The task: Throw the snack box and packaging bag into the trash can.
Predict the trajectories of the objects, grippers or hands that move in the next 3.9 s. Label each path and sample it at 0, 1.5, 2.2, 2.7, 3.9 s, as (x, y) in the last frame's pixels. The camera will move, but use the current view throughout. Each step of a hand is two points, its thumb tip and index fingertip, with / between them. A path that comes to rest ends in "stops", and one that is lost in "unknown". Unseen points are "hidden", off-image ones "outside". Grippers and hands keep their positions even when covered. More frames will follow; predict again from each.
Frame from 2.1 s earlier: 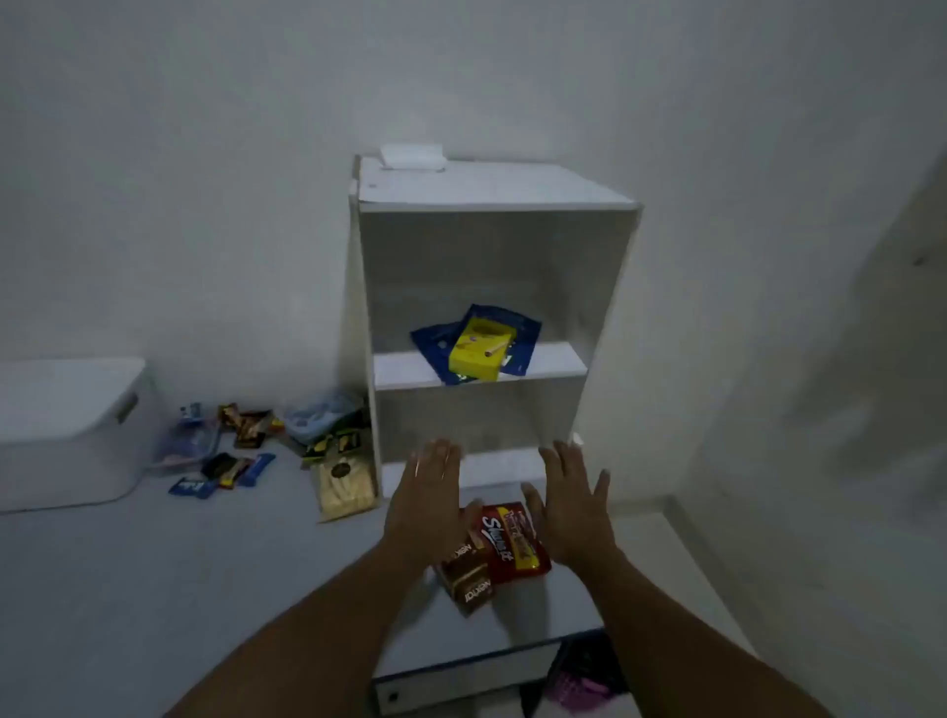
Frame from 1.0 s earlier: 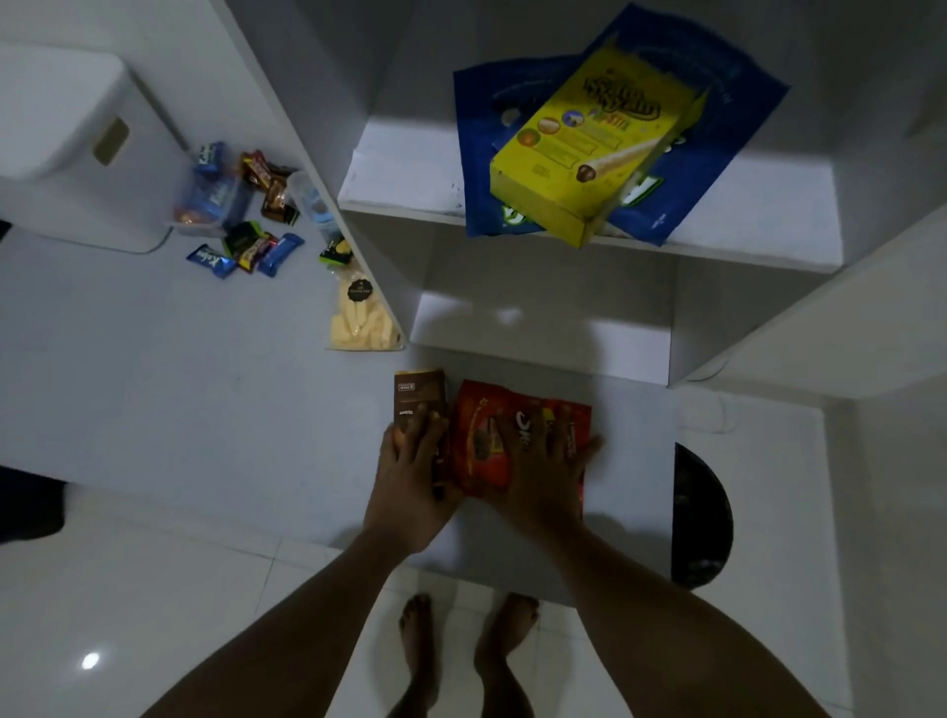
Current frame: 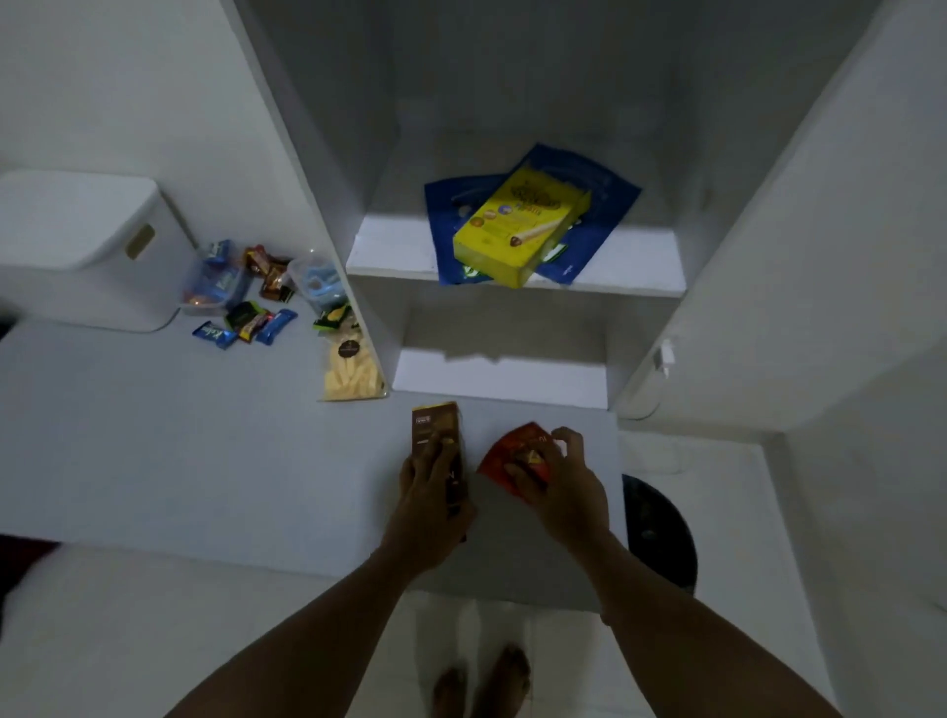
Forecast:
brown snack box: (438, 447) (648, 550) hidden hidden hidden
red snack bag: (519, 457) (681, 559) (647, 525) (720, 544) hidden
yellow snack box: (521, 225) (521, 225) (521, 225) (521, 225) (543, 205)
left hand: (469, 500)/(447, 439) (699, 575)/(672, 538) (649, 555)/(638, 531) (705, 497)/(687, 474) (553, 250)/(505, 186)
right hand: (513, 465)/(539, 439) (701, 530)/(695, 559) (689, 513)/(670, 526) (740, 483)/(726, 498) (618, 178)/(601, 187)

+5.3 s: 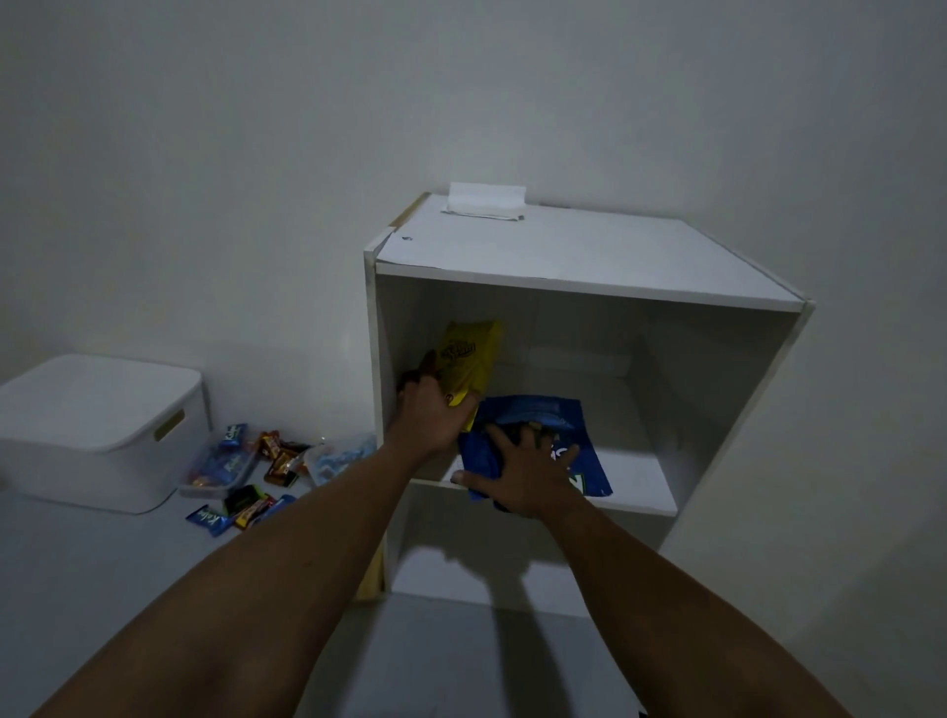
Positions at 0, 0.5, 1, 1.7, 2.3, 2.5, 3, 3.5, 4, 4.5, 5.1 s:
yellow snack box: (465, 367) (465, 367) (464, 362) (464, 367) (554, 428) (643, 525) outside outside outside outside outside
blue snack bags: (536, 441) (536, 440) (542, 439) (529, 451) (657, 512) (746, 630) outside outside outside outside outside
left hand: (481, 393)/(435, 356) (483, 391)/(435, 368) (481, 386)/(427, 347) (479, 391)/(430, 353) (576, 452)/(518, 392) (675, 578)/(614, 513) outside outside outside outside outside
right hand: (459, 469)/(486, 422) (490, 461)/(485, 417) (512, 448)/(498, 415) (503, 440)/(484, 407) (626, 478)/(627, 440) (774, 560)/(719, 531) outside/(873, 709) outside outside outside outside

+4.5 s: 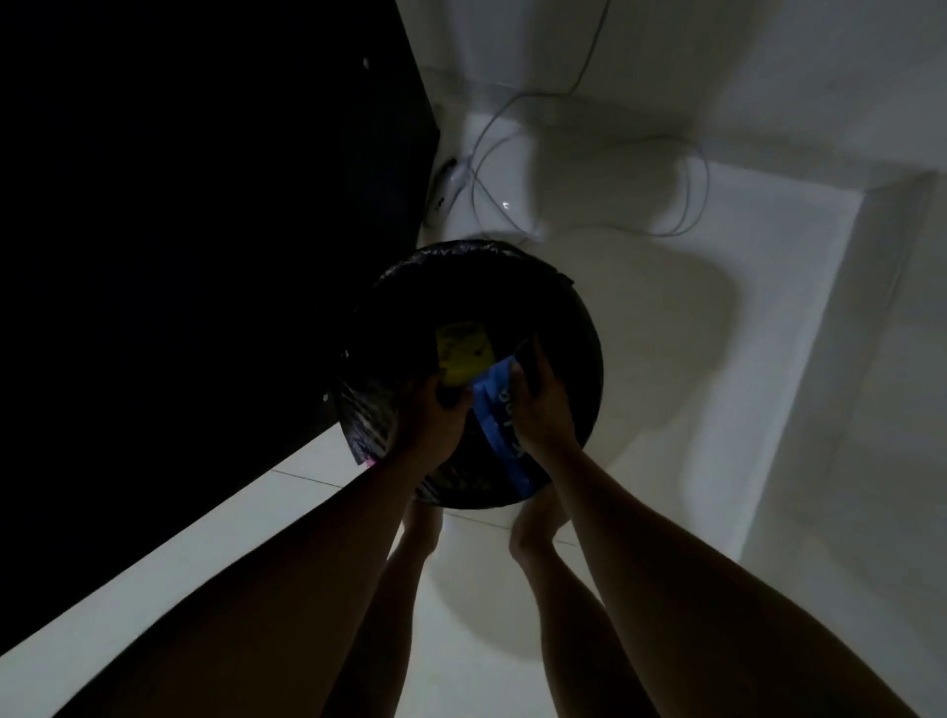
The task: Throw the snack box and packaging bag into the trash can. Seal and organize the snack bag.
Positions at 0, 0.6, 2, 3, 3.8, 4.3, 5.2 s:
yellow snack box: (463, 357) (444, 453) hidden hidden hidden hidden hidden
blue snack bags: (503, 417) (528, 421) hidden hidden hidden hidden hidden
left hand: (474, 392)/(453, 386) (444, 448)/(399, 385) unknown
right hand: (514, 359)/(529, 332) (608, 424)/(581, 392) unknown

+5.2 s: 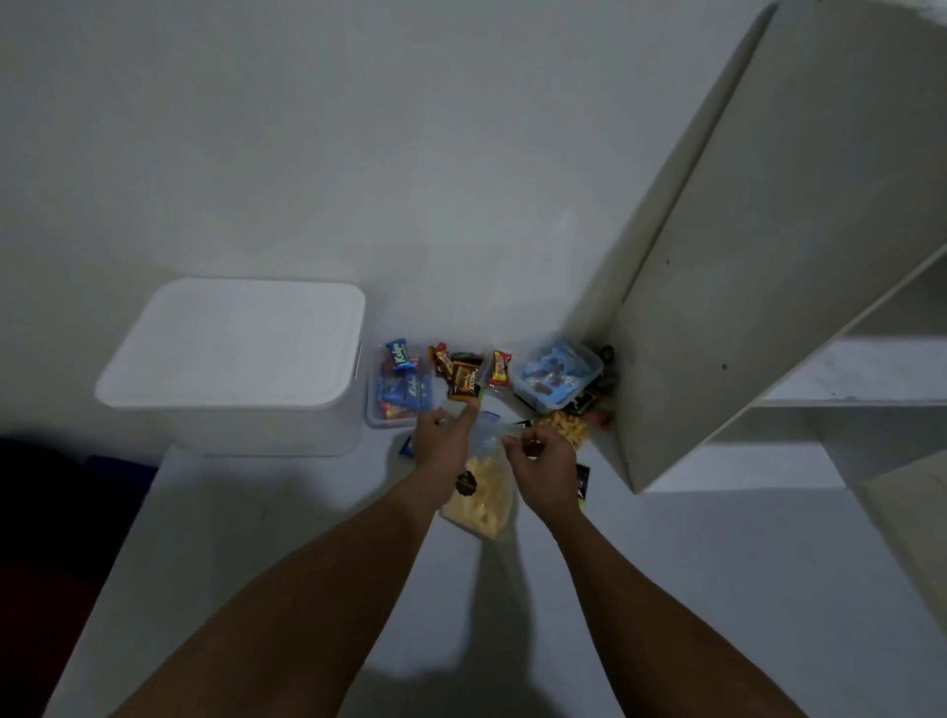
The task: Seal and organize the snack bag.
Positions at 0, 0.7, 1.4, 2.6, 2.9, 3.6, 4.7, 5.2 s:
clear zip bag of pale yellow snack sticks: (479, 484) (488, 455) (467, 469) (468, 470) (470, 467) (469, 468) (461, 475) (462, 476)
left hand: (478, 397)/(455, 411) (477, 437)/(477, 432) (462, 418)/(469, 422) (459, 424)/(470, 428) (467, 428)/(471, 425) (467, 424)/(469, 425) (474, 429)/(479, 421) (482, 428)/(481, 422)
right hand: (508, 438)/(514, 442) (517, 438)/(515, 449) (487, 425)/(491, 427) (474, 428)/(482, 436) (483, 427)/(479, 433) (498, 426)/(493, 431) (502, 440)/(499, 446) (503, 436)/(497, 442)

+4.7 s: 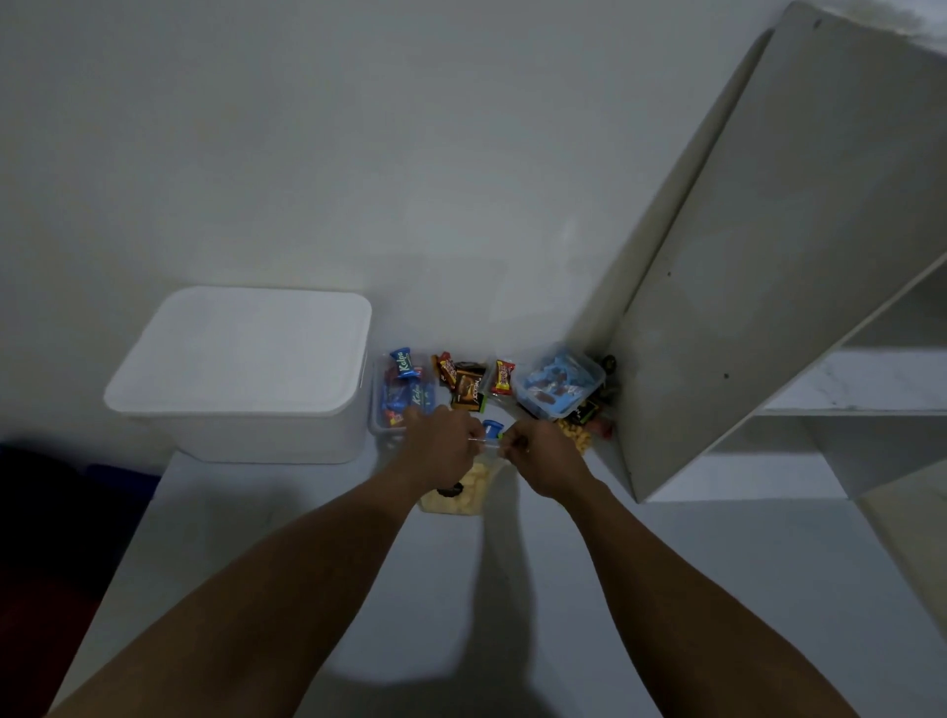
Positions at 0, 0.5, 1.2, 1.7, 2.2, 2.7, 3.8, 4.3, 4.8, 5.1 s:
clear zip bag of pale yellow snack sticks: (465, 483) (467, 484) (473, 457) (462, 375) (461, 349) (464, 336) (520, 329) (476, 324) (472, 329) (462, 335)
left hand: (478, 436)/(484, 429) (487, 435)/(486, 429) (468, 424)/(469, 425) (479, 306)/(484, 316) (444, 259)/(454, 272) (438, 258)/(448, 268) (472, 267)/(476, 250) (474, 251)/(473, 233) (473, 251)/(472, 238) (451, 260)/(451, 244)
right hand: (506, 447)/(503, 453) (507, 444)/(501, 449) (508, 426)/(511, 439) (489, 317)/(496, 320) (488, 281)/(494, 295) (523, 288)/(546, 318) (577, 224)/(540, 237) (495, 227)/(508, 206) (475, 251)/(481, 261) (506, 282)/(506, 298)

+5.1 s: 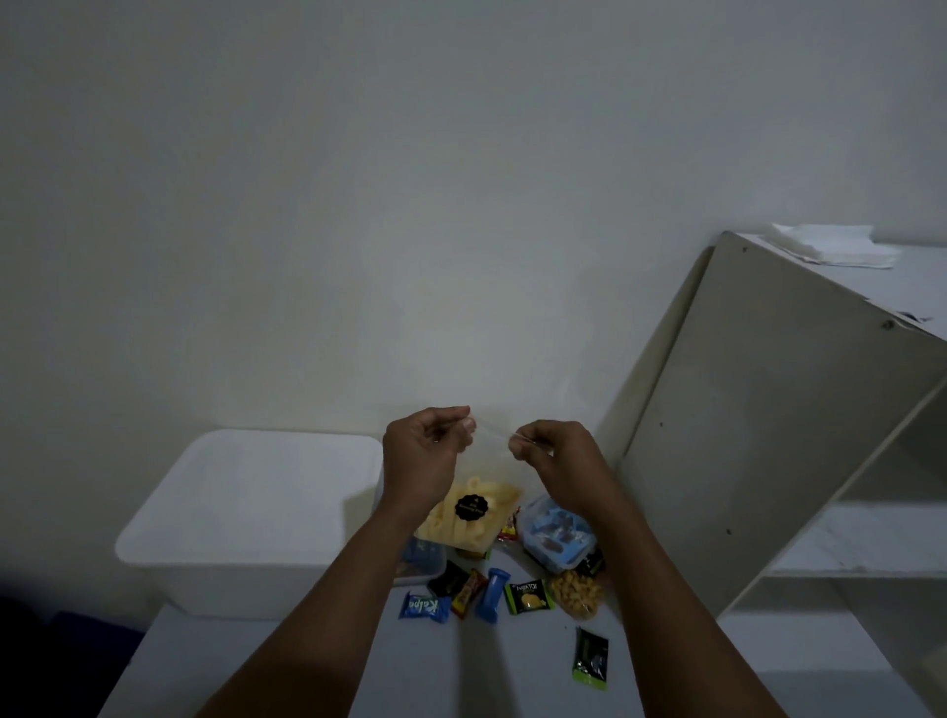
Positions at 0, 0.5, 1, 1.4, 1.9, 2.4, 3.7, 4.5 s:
clear zip bag of pale yellow snack sticks: (475, 496) (482, 492) (505, 531) (504, 650) (517, 715) outside stops
clear zip bag of small golden snacks: (576, 592) (576, 592) (576, 592) (576, 592) (576, 592) (595, 575) (550, 611) (444, 592)
left hand: (465, 423)/(465, 409) (461, 420)/(462, 411) (473, 473)/(458, 458) (488, 612)/(481, 583) (503, 679)/(483, 642) (591, 599)/(584, 588) (542, 558)/(539, 553) (459, 511)/(459, 507)
right hand: (513, 441)/(514, 456) (536, 441)/(538, 451) (544, 480)/(541, 484) (538, 596)/(536, 595) (563, 651)/(561, 644) (604, 585)/(600, 580) (570, 577)/(564, 575) (489, 497)/(481, 503)

